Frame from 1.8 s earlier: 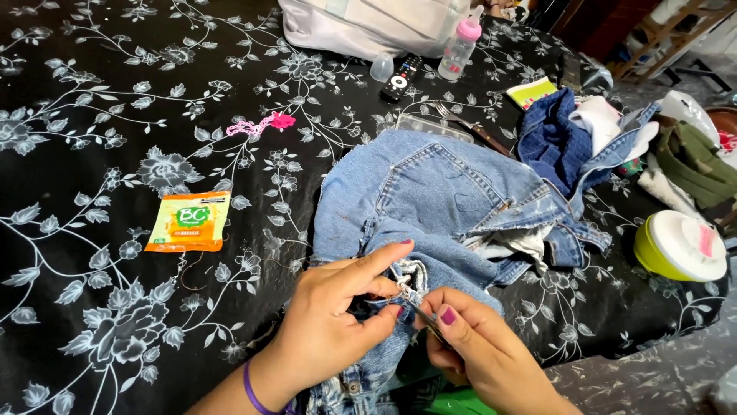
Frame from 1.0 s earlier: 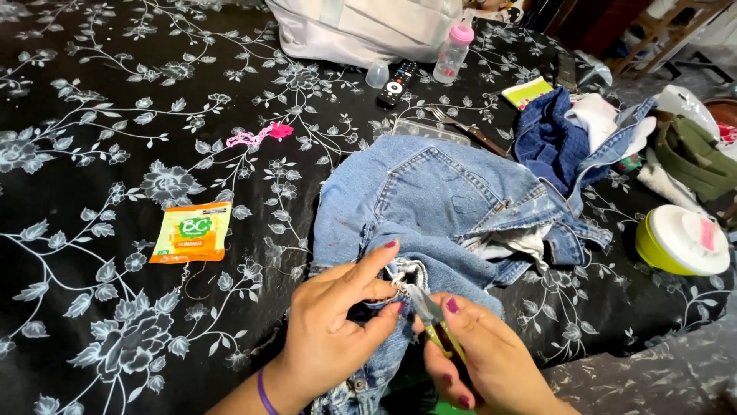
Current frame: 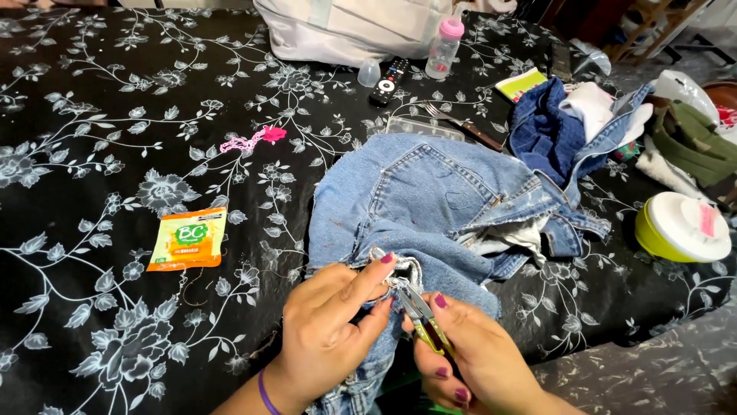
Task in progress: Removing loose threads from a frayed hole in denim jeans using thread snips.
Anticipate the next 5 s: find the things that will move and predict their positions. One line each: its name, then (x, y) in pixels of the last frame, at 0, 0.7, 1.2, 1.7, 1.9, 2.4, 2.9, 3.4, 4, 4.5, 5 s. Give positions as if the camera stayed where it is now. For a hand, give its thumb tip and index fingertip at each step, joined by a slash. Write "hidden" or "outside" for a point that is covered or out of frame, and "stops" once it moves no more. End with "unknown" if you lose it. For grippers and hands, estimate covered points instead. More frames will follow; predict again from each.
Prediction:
yellow-handled thread snips: (426, 325) (444, 314) (515, 280) (427, 303) (482, 273) (447, 303) (449, 296) (459, 286) (457, 285) (459, 284) (465, 275)
left hand: (388, 293)/(389, 260) (394, 303)/(376, 247) (396, 304)/(378, 247) (398, 304)/(386, 248) (397, 303)/(385, 247) (402, 298)/(396, 260) (399, 293)/(395, 266) (399, 310)/(382, 291) (367, 275)/(367, 268) (337, 255)/(342, 230) (373, 273)/(373, 275)
right hand: (434, 295)/(404, 325) (412, 304)/(409, 302) (494, 253)/(486, 255) (420, 289)/(412, 285) (462, 255)/(453, 251) (431, 295)/(418, 294) (410, 304)/(411, 276) (427, 282)/(430, 291) (429, 284)/(433, 293) (429, 283)/(435, 295) (437, 276)/(438, 281)

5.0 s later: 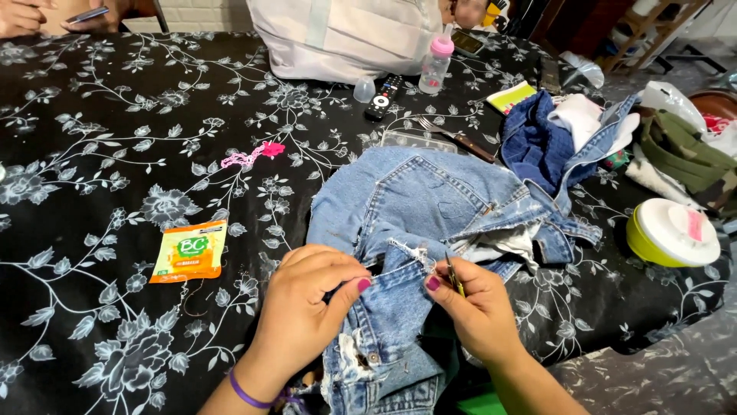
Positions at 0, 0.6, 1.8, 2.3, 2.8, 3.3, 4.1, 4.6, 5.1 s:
light blue denim jeans: (415, 256) (417, 257) (417, 257) (417, 254) (419, 247) (429, 235) (415, 224) (401, 239) (400, 240)
yellow-handled thread snips: (456, 281) (454, 286) hidden hidden (427, 321) (415, 305) (400, 274) (376, 288) (374, 285)
left hand: (366, 280)/(367, 282) (350, 267)/(356, 271) (366, 299)/(353, 286) (357, 301)/(360, 300) (356, 311)/(352, 316) (361, 256)/(363, 266) (350, 268)/(354, 275) (335, 259)/(338, 262) (339, 257)/(346, 248)
right hand: (430, 282)/(431, 287) (427, 283)/(433, 299) (402, 326)/(397, 312) (410, 313)/(411, 304) (402, 361)/(400, 325) (391, 308)/(379, 304) (376, 286)/(370, 272) (363, 292)/(360, 312) (365, 289)/(360, 309)

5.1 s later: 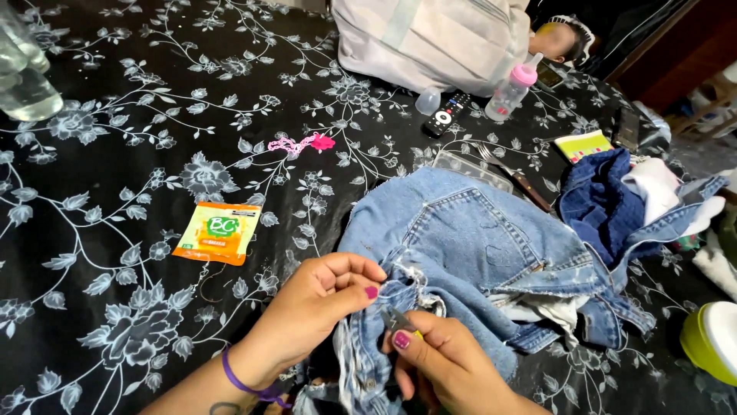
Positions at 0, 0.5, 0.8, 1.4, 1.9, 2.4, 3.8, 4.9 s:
light blue denim jeans: (447, 290) (446, 292) (444, 289) (456, 286) (461, 286) (460, 284) (462, 284) (456, 288)
yellow-handled thread snips: (407, 331) (415, 323) (424, 342) stops
left hand: (376, 291)/(385, 282) (384, 313)/(393, 298) (394, 319)/(389, 295) (383, 302)/(388, 292) (395, 319)/(402, 316) (394, 316)/(402, 318) (396, 323)/(403, 339) (376, 327)/(385, 315)
right hand: (396, 333)/(384, 352) (415, 323)/(399, 346) (429, 312)/(402, 352) (425, 311)/(401, 351) (424, 314)/(413, 357) (426, 319)/(420, 358) (425, 326)/(429, 366) (425, 318)/(407, 351)

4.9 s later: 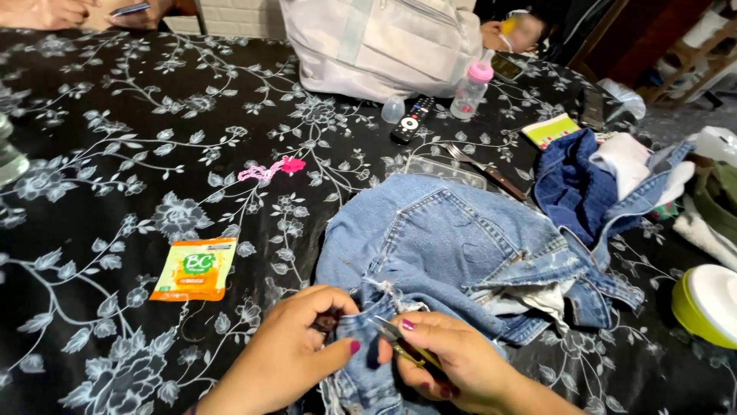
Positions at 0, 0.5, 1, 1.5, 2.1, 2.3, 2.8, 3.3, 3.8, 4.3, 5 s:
light blue denim jeans: (426, 288) (419, 286) (412, 286) stops
yellow-handled thread snips: (405, 348) (404, 365) (398, 366) stops
right hand: (398, 323)/(385, 359) (400, 339)/(382, 375) (399, 342)/(379, 378) (399, 342)/(381, 373) (400, 341)/(380, 374) (398, 341)/(380, 375) (399, 340)/(381, 372) (394, 342)/(383, 371) stops

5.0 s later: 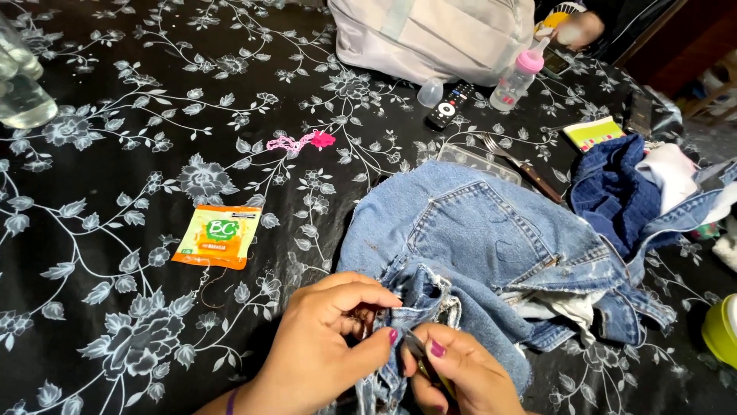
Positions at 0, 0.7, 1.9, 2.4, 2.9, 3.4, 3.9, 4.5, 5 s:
yellow-handled thread snips: (427, 365) (425, 360) (424, 361) (424, 363) (421, 364) (423, 365) (443, 357) (426, 365) (424, 365)
right hand: (428, 342)/(408, 370) (429, 336)/(406, 365) (428, 337)/(406, 364) (425, 342)/(410, 370) (424, 341)/(403, 369) (426, 342)/(406, 366) (446, 336)/(420, 358) (431, 346)/(406, 373) (433, 349)/(406, 371)

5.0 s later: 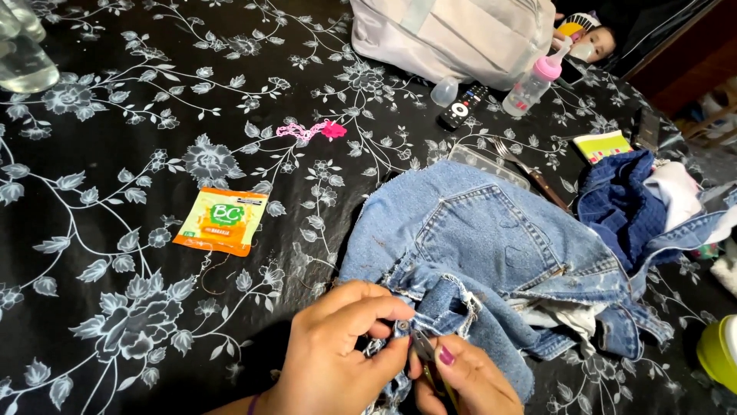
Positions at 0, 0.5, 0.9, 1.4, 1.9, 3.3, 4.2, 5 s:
yellow-handled thread snips: (431, 368) (433, 369) (431, 361) (432, 362) (433, 359) (460, 355) (436, 361) (495, 341)
left hand: (400, 328)/(411, 314) (407, 338)/(416, 316) (404, 333)/(395, 311) (397, 335)/(394, 318) (394, 333)/(400, 332) (399, 331)/(381, 338) (401, 327)/(378, 338) (405, 340)/(387, 342)
right hand: (442, 352)/(411, 372) (440, 348)/(413, 371) (438, 346)/(415, 370) (441, 344)/(411, 366) (440, 345)/(418, 372) (465, 333)/(442, 356) (446, 338)/(414, 367) (512, 329)/(466, 335)

